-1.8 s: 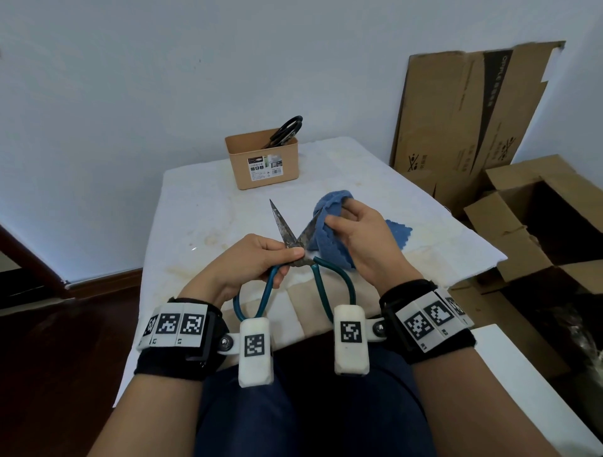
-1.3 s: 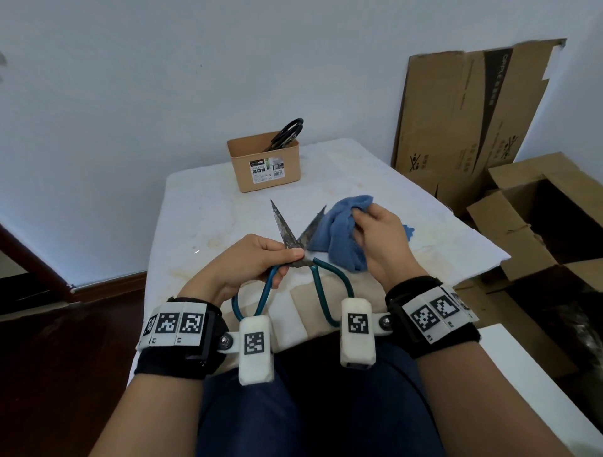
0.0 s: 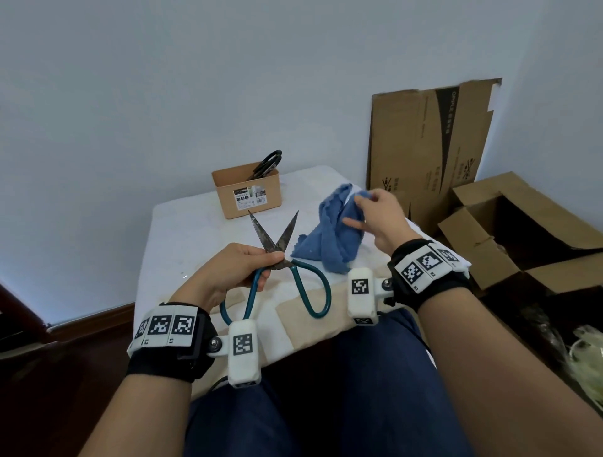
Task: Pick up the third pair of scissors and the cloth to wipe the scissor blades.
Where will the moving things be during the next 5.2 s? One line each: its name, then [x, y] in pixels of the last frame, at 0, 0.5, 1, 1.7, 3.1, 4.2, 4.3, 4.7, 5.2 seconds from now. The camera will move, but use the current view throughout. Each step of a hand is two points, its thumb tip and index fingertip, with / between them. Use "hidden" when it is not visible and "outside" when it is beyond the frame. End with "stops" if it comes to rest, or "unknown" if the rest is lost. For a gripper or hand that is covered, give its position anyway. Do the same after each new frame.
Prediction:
teal-handled scissors: [278, 258] [258, 247] [272, 234] [290, 210] [259, 249] [274, 248] [274, 247] [277, 246] [271, 252]
blue cloth: [333, 231] [314, 250] [298, 260] [298, 260] [300, 254] [297, 257] [298, 257] [301, 256] [308, 253]
left hand: [286, 254]/[279, 273] [263, 240]/[255, 260] [273, 226]/[279, 240] [264, 220]/[273, 215] [257, 249]/[265, 251] [277, 254]/[283, 247] [277, 252]/[284, 247] [278, 252]/[284, 251] [271, 255]/[277, 255]
right hand: [355, 199]/[355, 199] [319, 209]/[306, 211] [282, 227]/[282, 239] [303, 209]/[296, 221] [300, 217]/[298, 215] [282, 234]/[291, 239] [284, 233]/[291, 239] [291, 229]/[291, 238] [306, 215]/[303, 218]

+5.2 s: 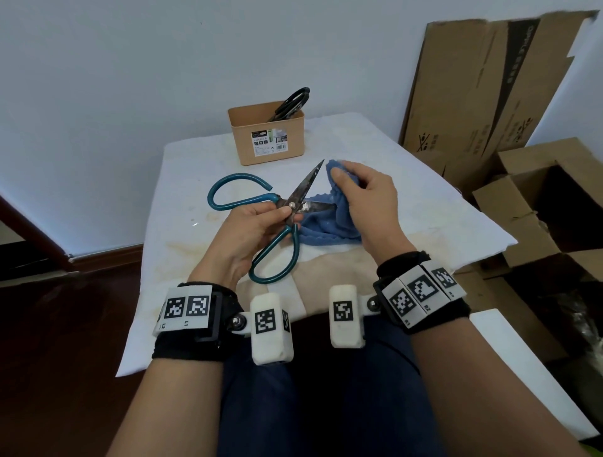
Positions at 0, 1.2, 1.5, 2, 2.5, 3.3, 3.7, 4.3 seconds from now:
right hand: [334, 167]/[331, 170] [316, 186]/[321, 194] [321, 181]/[326, 200] [326, 176]/[337, 167] [315, 192]/[315, 190] [329, 175]/[338, 173] [350, 169]/[343, 175] [317, 185]/[336, 179]

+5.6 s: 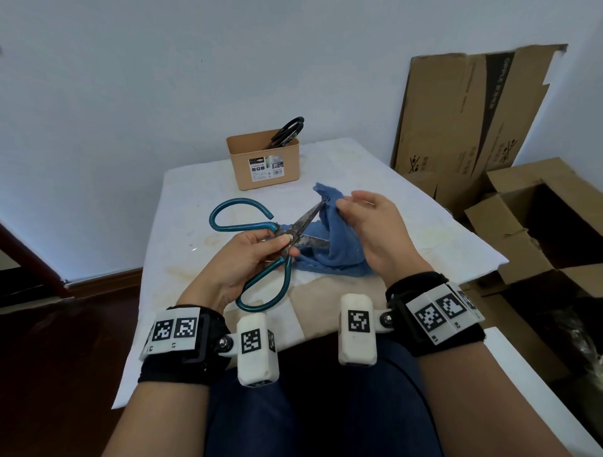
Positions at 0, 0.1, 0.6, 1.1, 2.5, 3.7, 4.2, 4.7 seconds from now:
blue cloth: [335, 240] [336, 240] [335, 243] [333, 239] [320, 248] [342, 247] [327, 246] [335, 246]
left hand: [287, 238]/[295, 239] [290, 238]/[296, 239] [294, 237]/[300, 238] [295, 237]/[303, 236] [297, 233]/[304, 235] [293, 237]/[301, 241] [297, 231]/[303, 236] [296, 230]/[301, 235]
right hand: [338, 199]/[350, 192] [331, 202]/[333, 202] [327, 200]/[330, 206] [329, 202]/[326, 204] [303, 221]/[305, 219] [350, 189]/[351, 191] [314, 213]/[319, 210] [334, 194]/[337, 197]

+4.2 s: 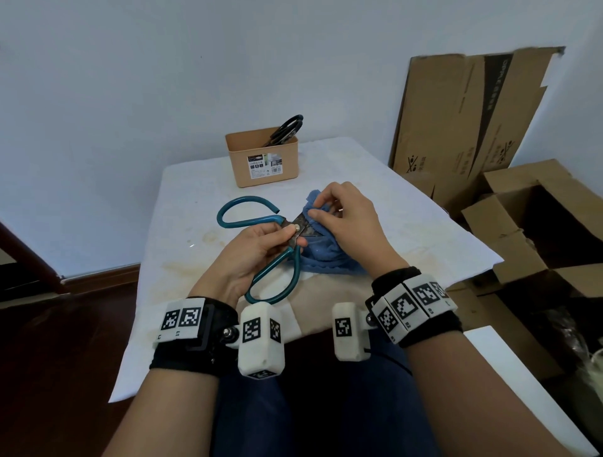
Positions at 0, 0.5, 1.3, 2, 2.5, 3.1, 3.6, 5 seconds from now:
teal-handled scissors: [295, 226] [292, 226] [267, 203] [271, 196] [297, 197] [285, 204] [278, 218] [254, 212]
blue cloth: [325, 243] [333, 243] [330, 240] [316, 253] [316, 253] [316, 253] [316, 253] [377, 198]
left hand: [295, 228]/[301, 233] [294, 227]/[299, 232] [264, 202]/[273, 205] [268, 201]/[271, 186] [266, 205]/[278, 208] [262, 206]/[274, 216] [279, 219]/[285, 224] [253, 213]/[262, 218]
right hand: [312, 210]/[317, 208] [332, 192]/[335, 194] [353, 188]/[348, 178] [295, 202]/[292, 217] [329, 207]/[325, 211] [328, 200]/[318, 207] [322, 197]/[308, 210] [400, 111]/[403, 110]

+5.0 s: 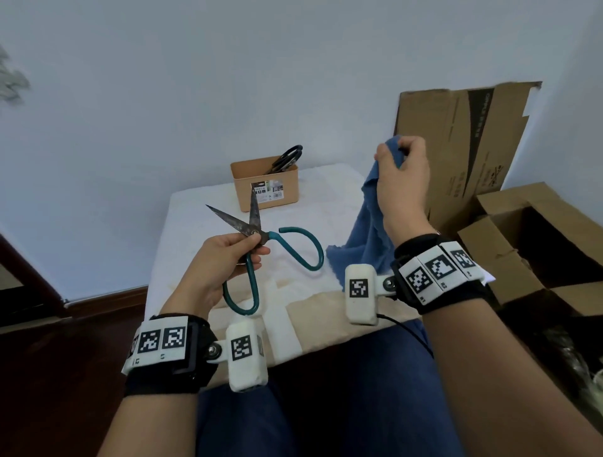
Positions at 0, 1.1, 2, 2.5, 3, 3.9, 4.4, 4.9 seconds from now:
teal-handled scissors: [257, 235] [285, 257] [290, 258] [289, 259] stops
blue cloth: [369, 221] [327, 255] [337, 255] [334, 246] [339, 256] [340, 258] [334, 259] [326, 251]
left hand: [257, 235]/[265, 240] [283, 254]/[289, 260] [293, 258]/[293, 267] [291, 257]/[295, 268] [298, 258]/[299, 268] [300, 262]/[305, 268] [294, 264]/[295, 275] [293, 260]/[294, 273]
right hand: [387, 144]/[391, 143] [285, 241]/[300, 245] [294, 230]/[304, 249] [326, 212]/[321, 230] [290, 239]/[303, 243] [297, 235]/[304, 249] [325, 219]/[310, 236] [312, 228]/[306, 225]

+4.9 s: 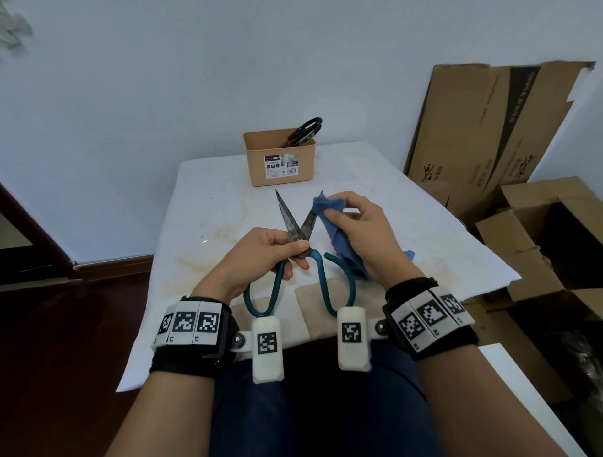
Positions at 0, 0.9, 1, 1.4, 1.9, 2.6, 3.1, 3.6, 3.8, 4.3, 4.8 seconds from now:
left hand: [307, 242]/[306, 256] [318, 239]/[305, 255] [318, 239]/[308, 254] [321, 242]/[311, 255] [321, 244]/[310, 260] [317, 243]/[309, 264] [322, 246]/[315, 263] [322, 246]/[316, 262] [321, 245]/[315, 262] [314, 245]/[308, 261] [313, 244]/[313, 259]
right hand: [329, 209]/[323, 205] [320, 205]/[330, 225] [321, 204]/[329, 225] [326, 206]/[330, 226] [330, 206]/[331, 230] [335, 193]/[337, 211] [329, 202]/[344, 220] [335, 199]/[346, 222] [338, 197]/[342, 218] [368, 199]/[355, 217] [317, 219]/[312, 226]

